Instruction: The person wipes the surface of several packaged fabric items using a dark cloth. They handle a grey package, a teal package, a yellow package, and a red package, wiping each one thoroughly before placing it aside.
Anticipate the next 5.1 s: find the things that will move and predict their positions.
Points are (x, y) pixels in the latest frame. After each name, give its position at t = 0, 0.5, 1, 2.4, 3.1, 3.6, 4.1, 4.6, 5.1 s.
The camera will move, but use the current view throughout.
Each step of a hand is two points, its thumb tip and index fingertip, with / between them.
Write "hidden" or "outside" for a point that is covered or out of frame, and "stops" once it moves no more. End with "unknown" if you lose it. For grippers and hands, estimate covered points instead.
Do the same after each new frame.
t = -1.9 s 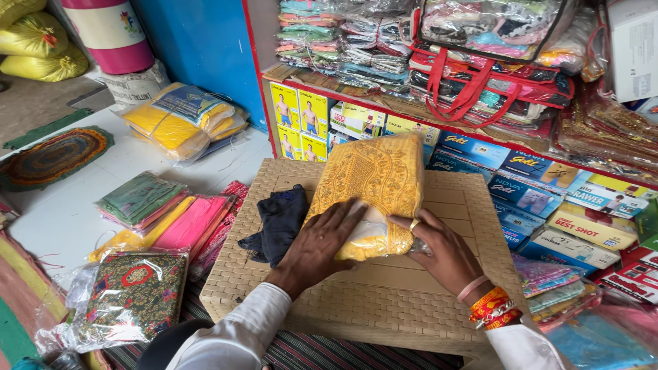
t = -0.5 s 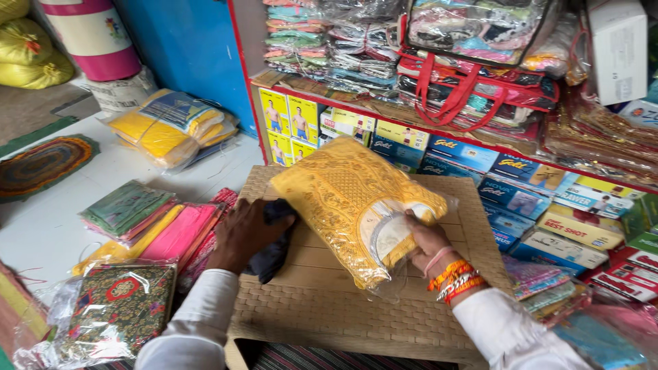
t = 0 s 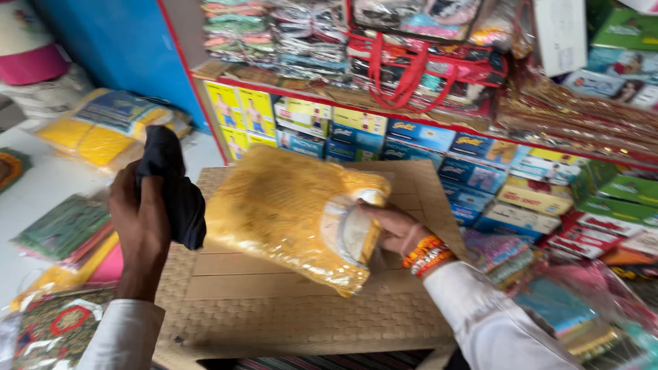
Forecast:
yellow embroidered garment in clear plastic: (296, 216) (264, 215) (265, 220) (278, 222) (272, 224) (270, 228) (277, 225) (262, 224) (259, 223)
dark wiping cloth: (173, 190) (326, 227) (275, 203) (273, 204) (319, 207) (335, 204) (305, 191) (350, 206) (337, 222)
left hand: (155, 175)/(160, 168) (337, 224)/(327, 194) (287, 193)/(276, 162) (282, 201)/(280, 172) (333, 202)/(332, 176) (349, 197)/(350, 179) (319, 171)/(312, 166) (366, 196)/(367, 180) (345, 230)/(345, 202)
right hand: (359, 204)/(349, 203) (348, 193)/(338, 201) (347, 199)/(340, 208) (347, 207)/(343, 210) (353, 201)/(346, 213) (352, 204)/(345, 211) (353, 199)/(345, 212) (352, 207)/(342, 206) (348, 216)/(343, 217)

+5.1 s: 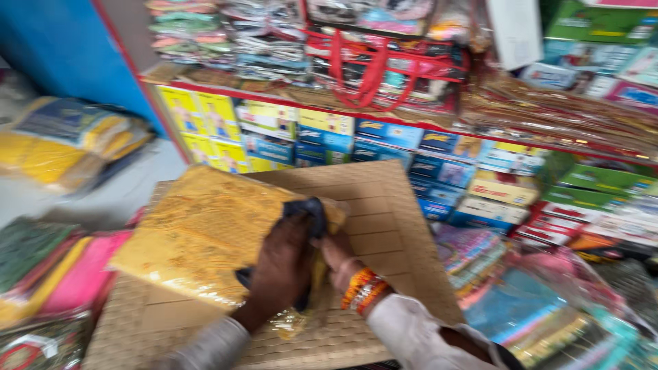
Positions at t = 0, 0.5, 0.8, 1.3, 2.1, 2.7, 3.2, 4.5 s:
yellow embroidered garment in clear plastic: (226, 245) (263, 245) (256, 245) (250, 245) (264, 242) (259, 240) (246, 238) (273, 215)
dark wiping cloth: (300, 242) (182, 219) (280, 247) (253, 235) (176, 251) (245, 257) (219, 232) (167, 220)
left hand: (311, 247)/(310, 218) (178, 213)/(174, 204) (286, 255)/(279, 227) (267, 235)/(258, 209) (183, 260)/(171, 232) (244, 264)/(227, 235) (209, 227)/(203, 205) (120, 179)/(146, 190)
right hand: (319, 230)/(315, 231) (328, 215)/(323, 228) (329, 214)/(323, 224) (326, 212)/(322, 225) (332, 211)/(327, 221) (330, 214)/(329, 227) (299, 222)/(303, 214) (325, 194)/(328, 181)

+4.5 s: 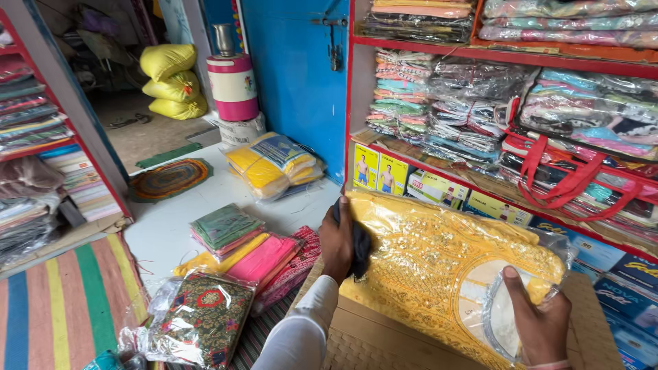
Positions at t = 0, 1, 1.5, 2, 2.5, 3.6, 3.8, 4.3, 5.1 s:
yellow embroidered garment in clear plastic: (447, 272) (435, 298) (438, 301) (431, 300) (421, 293) stops
dark wiping cloth: (355, 242) (407, 287) (391, 258) (406, 253) (474, 292) (486, 330) (498, 321) (482, 333) (505, 355)
left hand: (343, 202)/(346, 214) (413, 269)/(416, 248) (395, 250)/(396, 232) (404, 253)/(407, 229) (476, 296)/(482, 287) (526, 359)/(501, 329) (513, 351)/(498, 327) (537, 356)/(518, 336) outside/(540, 368)
right hand: (508, 274)/(512, 262) (446, 365)/(418, 346) outside/(409, 344) outside/(408, 344) outside/(410, 347) outside/(424, 361) outside/(420, 361) outside/(417, 343) outside/(409, 343)

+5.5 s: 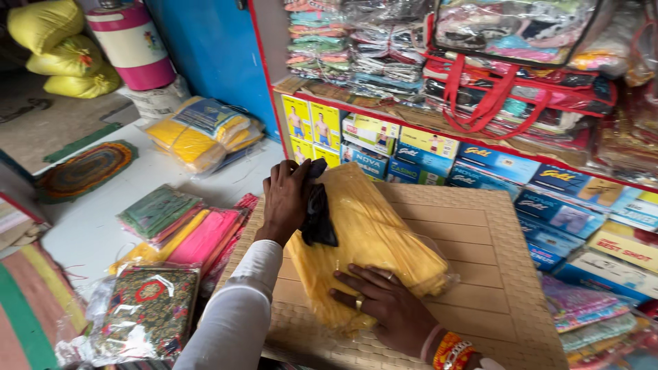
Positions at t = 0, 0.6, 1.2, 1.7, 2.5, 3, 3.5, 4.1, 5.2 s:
yellow embroidered garment in clear plastic: (360, 247) (353, 235) (359, 233) (368, 237) (360, 223) (357, 213) (414, 154) (374, 169) (121, 258)
dark wiping cloth: (316, 208) (368, 253) (350, 236) (285, 207) (345, 294) (265, 239) (292, 274) (288, 258) (288, 258)
left hand: (316, 188)/(317, 168) (361, 254)/(370, 234) (343, 251)/(346, 222) (273, 196)/(271, 184) (325, 308)/(341, 271) (251, 235)/(251, 221) (325, 238)/(323, 232) (347, 211)/(357, 199) (40, 322)/(47, 303)
right hand: (377, 322)/(331, 291) (376, 320)/(350, 300) (379, 311)/(336, 286) (377, 306)/(329, 281) (374, 296)/(339, 264) (373, 262)/(342, 226) (473, 166)/(461, 152) (421, 172)/(405, 162) (120, 241)/(110, 239)

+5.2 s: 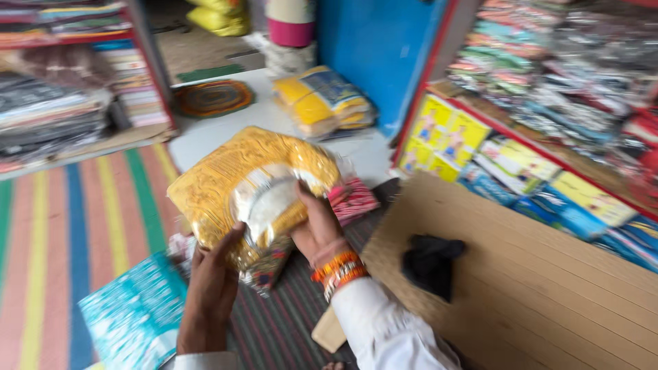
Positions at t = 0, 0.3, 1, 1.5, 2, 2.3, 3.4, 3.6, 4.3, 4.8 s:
yellow embroidered garment in clear plastic: (255, 193) (175, 264) (128, 311) (126, 295) (204, 265) stops
red and white patterned garment in clear plastic: (352, 200) (352, 200) (352, 200) (352, 200) (352, 200) (352, 200) (354, 193) (362, 174) (450, 187) (499, 230)
left hand: (240, 229)/(239, 214) (185, 301)/(184, 291) outside (157, 336)/(127, 331) (265, 271)/(257, 261) (318, 229)/(314, 220) (322, 212)/(323, 214) (341, 192)/(340, 193) (415, 145)/(419, 148) (444, 223)/(430, 205)
right hand: (302, 184)/(289, 178) (251, 260)/(241, 252) (222, 307)/(234, 335) (237, 264)/(229, 267) (352, 209)/(350, 197) (369, 222)/(363, 211) (367, 196)/(366, 184) (374, 195)/(371, 189) (483, 185)/(465, 179) (549, 231)/(529, 226)

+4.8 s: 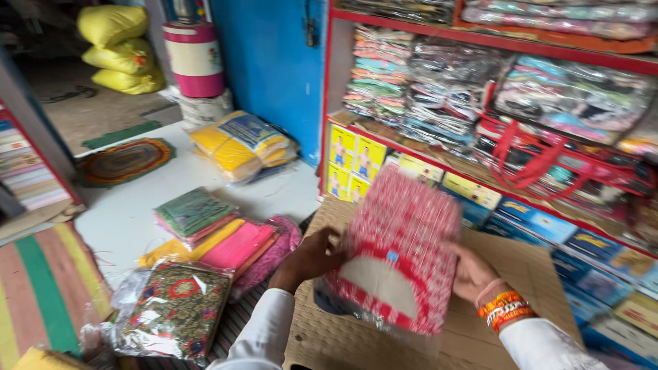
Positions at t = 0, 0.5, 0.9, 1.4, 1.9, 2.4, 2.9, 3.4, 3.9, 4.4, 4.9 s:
dark wiping cloth: (329, 298) (339, 299) (329, 218) (375, 198) (359, 202) (342, 236) (336, 251) (335, 258) stops
red and white patterned garment in clear plastic: (399, 250) (410, 273) (440, 271) (421, 289) (412, 292) (407, 287) (414, 289) (404, 267) (411, 269) (412, 277) (411, 277)
left hand: (348, 253)/(337, 238) (344, 268)/(351, 258) (314, 212)/(312, 209) (342, 186)/(339, 175) (330, 186)/(328, 180) (354, 257)/(343, 231) (379, 279)/(367, 253) (412, 295)/(411, 286) (423, 305)/(426, 293) (415, 310)/(414, 292) (366, 286)/(364, 265)
right hand: (439, 242)/(426, 240) (445, 288)/(442, 272) (478, 274)/(468, 248) (455, 290)/(453, 256) (440, 300)/(442, 263) outside/(421, 288) (440, 311)/(438, 303) (431, 305)/(442, 308) (414, 325)/(411, 302) (394, 293)/(404, 255) (403, 293)/(404, 285)

